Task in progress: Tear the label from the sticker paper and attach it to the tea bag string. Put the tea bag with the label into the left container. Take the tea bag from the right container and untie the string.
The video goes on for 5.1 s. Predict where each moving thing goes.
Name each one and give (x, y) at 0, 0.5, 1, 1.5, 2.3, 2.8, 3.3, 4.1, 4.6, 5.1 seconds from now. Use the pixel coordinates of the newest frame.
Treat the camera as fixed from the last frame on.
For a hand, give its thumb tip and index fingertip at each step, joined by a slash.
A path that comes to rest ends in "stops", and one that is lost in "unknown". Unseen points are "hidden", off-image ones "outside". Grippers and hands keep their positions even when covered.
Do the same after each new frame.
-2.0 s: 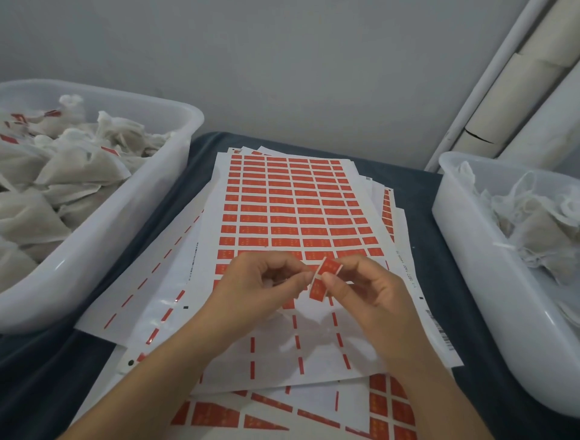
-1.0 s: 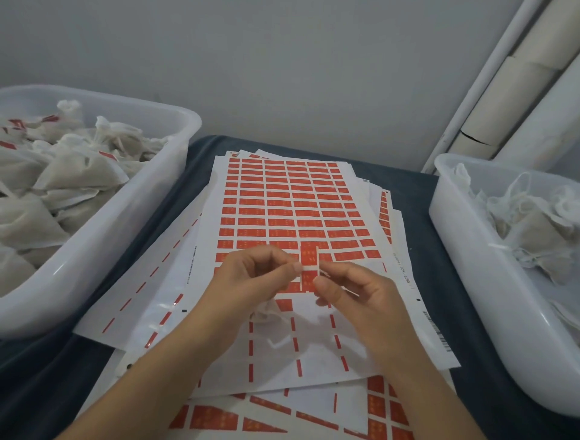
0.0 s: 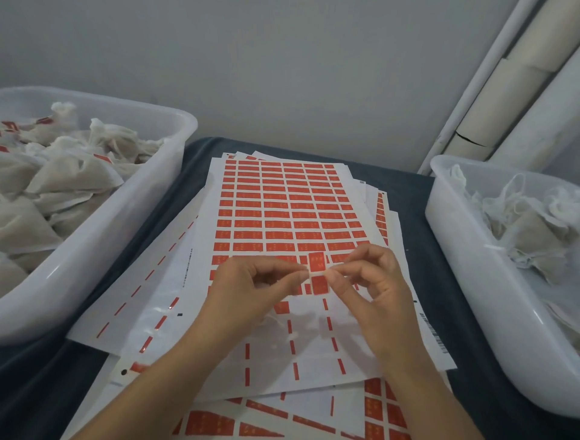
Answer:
small red label: (318, 273) (315, 282) (318, 279) (318, 270) (322, 272) (271, 251) hidden hidden hidden hidden
left hand: (310, 274)/(311, 260) (307, 293)/(309, 271) (319, 280)/(328, 275) (311, 271)/(324, 264) (314, 275)/(327, 265) (269, 241)/(278, 247) unknown
right hand: (325, 276)/(328, 269) (321, 283)/(318, 281) (348, 258)/(352, 249) (331, 279)/(318, 265) (332, 280)/(329, 273) (346, 263)/(350, 255) unknown

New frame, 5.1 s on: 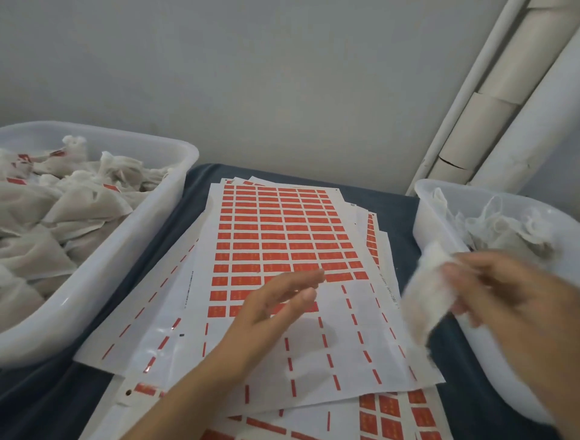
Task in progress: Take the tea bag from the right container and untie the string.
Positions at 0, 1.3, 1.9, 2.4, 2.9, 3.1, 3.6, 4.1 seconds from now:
white drawstring tea bag: hidden (307, 344) (294, 352) (298, 353) (301, 312) (258, 281) (310, 338) (342, 338)

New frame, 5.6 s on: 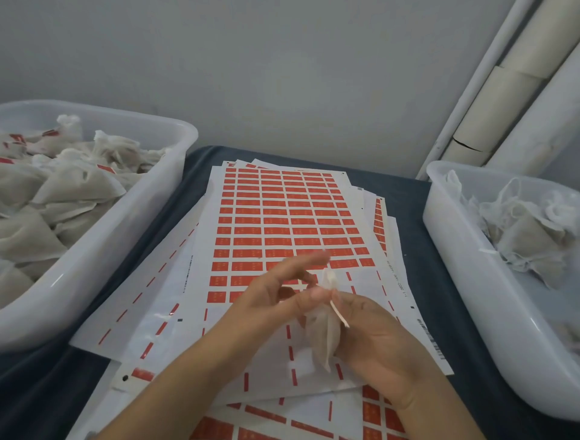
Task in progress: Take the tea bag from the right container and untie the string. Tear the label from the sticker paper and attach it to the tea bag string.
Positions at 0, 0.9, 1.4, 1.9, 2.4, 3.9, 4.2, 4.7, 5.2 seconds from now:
white drawstring tea bag: (324, 327) (331, 321) (320, 327) (273, 334) hidden hidden hidden hidden (270, 326)
small red label: hidden hidden hidden hidden (307, 280) (298, 282) (302, 280) (302, 280) (290, 258)
left hand: (330, 288)/(337, 250) (339, 308)/(339, 293) (279, 254)/(286, 265) (297, 266)/(302, 267) (318, 304)/(308, 275) (311, 291)/(307, 270) (310, 289)/(311, 276) (308, 283)/(310, 278) (276, 252)/(278, 250)
right hand: (326, 292)/(302, 282) (324, 287)/(297, 287) (315, 290)/(304, 280) (363, 277)/(378, 262) (374, 284)/(386, 267) (336, 290)/(339, 275) (335, 290)/(344, 279) (336, 289)/(344, 273) (347, 287)/(381, 252)

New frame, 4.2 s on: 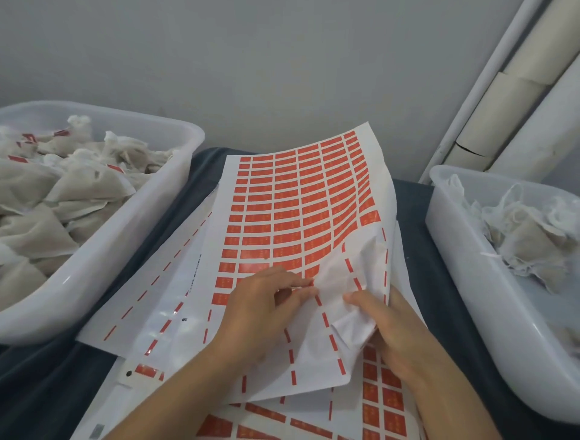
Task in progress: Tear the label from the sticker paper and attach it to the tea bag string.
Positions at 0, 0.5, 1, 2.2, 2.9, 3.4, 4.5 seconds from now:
white drawstring tea bag: hidden hidden (275, 324) (290, 315) (281, 328) (276, 336) (277, 350)
small red label: (305, 280) (306, 280) (295, 259) (356, 274) (373, 223) (364, 263) (326, 294)
left hand: (314, 289)/(314, 277) (312, 283)/(313, 279) (281, 252)/(283, 251) (341, 309)/(348, 288) (335, 301)/(343, 272) (319, 280)/(323, 294) (327, 290)/(328, 297)
right hand: (338, 291)/(347, 280) (339, 289)/(347, 274) (350, 288)/(384, 254) (358, 269)/(351, 269) (327, 289)/(358, 242) (370, 270)/(364, 251) (329, 296)/(328, 285)

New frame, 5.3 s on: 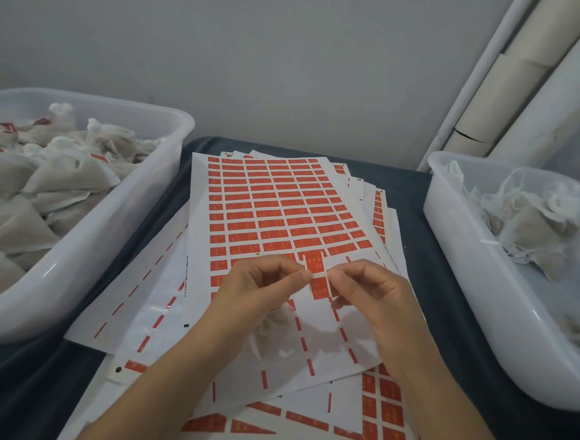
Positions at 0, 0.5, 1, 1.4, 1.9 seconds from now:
white drawstring tea bag: (270, 333) (274, 335) (276, 341) (277, 346) (279, 352)
small red label: (317, 275) (321, 280) (323, 286) (321, 280) (317, 269)
left hand: (311, 272)/(322, 271) (320, 277)/(326, 277) (324, 296)/(334, 269) (327, 284)/(334, 271) (310, 272)/(321, 268)
right hand: (336, 278)/(329, 274) (332, 278)/(326, 272) (334, 278)/(328, 281) (343, 260)/(348, 261) (329, 285)/(322, 268)

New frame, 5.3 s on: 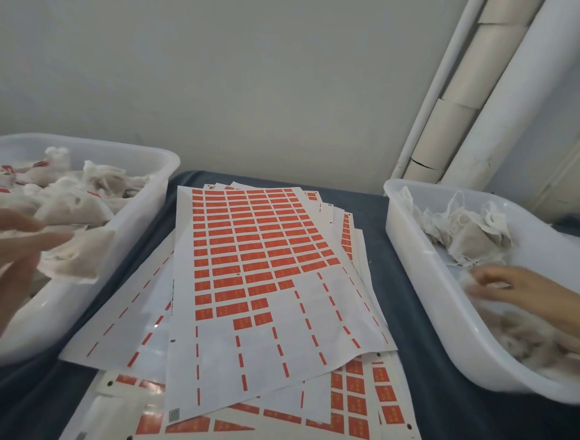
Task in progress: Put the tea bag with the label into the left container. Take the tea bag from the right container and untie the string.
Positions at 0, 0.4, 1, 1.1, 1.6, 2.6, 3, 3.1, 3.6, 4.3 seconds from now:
white drawstring tea bag: (478, 292) (383, 249) (282, 292) (281, 294) (271, 298) (257, 286) (292, 319) (286, 336) (306, 327) (295, 319)
right hand: (463, 296)/(458, 283) (402, 235)/(385, 236) (287, 282)/(303, 261) (283, 286)/(296, 260) (310, 280)/(307, 275) (272, 311)/(265, 314) (284, 290)/(282, 292) (276, 297)/(272, 301) (290, 285)/(296, 275) (283, 302)/(279, 291)

